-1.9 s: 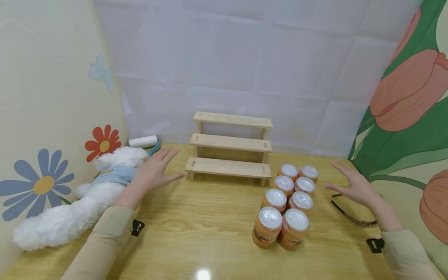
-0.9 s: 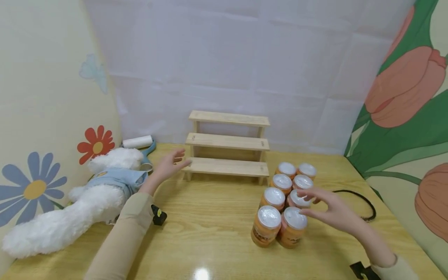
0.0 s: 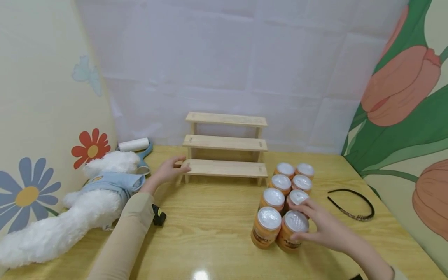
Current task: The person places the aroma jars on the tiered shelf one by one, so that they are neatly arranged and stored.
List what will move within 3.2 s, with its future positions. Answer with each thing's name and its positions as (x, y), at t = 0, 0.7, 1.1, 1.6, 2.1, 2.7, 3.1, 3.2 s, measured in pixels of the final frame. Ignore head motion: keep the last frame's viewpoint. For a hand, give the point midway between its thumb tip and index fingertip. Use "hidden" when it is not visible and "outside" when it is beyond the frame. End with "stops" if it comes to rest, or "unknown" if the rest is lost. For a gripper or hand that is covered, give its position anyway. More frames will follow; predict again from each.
orange aroma jar with white lid: (293, 230) (293, 232) (293, 231) (301, 228) (306, 193) (275, 145) (255, 127) (250, 123)
right hand: (274, 219) (273, 220) (275, 221) (285, 219) (291, 182) (260, 135) (240, 115) (235, 111)

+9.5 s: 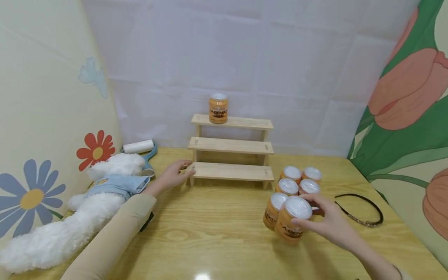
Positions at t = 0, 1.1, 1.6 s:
orange aroma jar with white lid: (293, 219) (272, 132) (257, 114)
right hand: (278, 207) (260, 119) (243, 103)

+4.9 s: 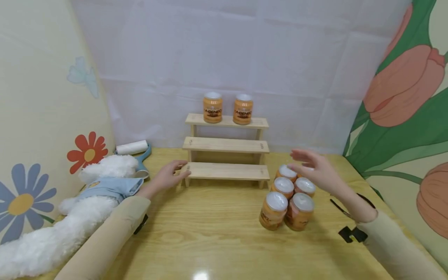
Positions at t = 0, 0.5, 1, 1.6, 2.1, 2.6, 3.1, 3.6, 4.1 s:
orange aroma jar with white lid: (300, 212) (300, 212) (299, 213) (299, 215) (299, 215) (298, 215) (302, 222) (305, 200) (281, 171)
right hand: (274, 157) (285, 191) (286, 199) (283, 203) (283, 203) (281, 204) (286, 210) (291, 189) (268, 158)

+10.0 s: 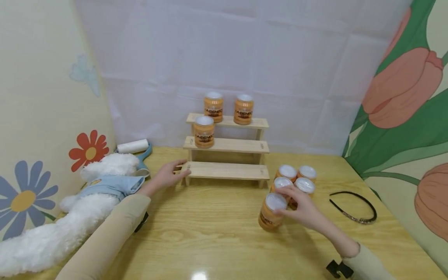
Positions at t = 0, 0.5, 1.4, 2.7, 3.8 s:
orange aroma jar with white lid: (272, 212) (272, 214) (271, 216) (263, 164) (231, 136)
right hand: (258, 200) (259, 204) (254, 206) (249, 150) (216, 123)

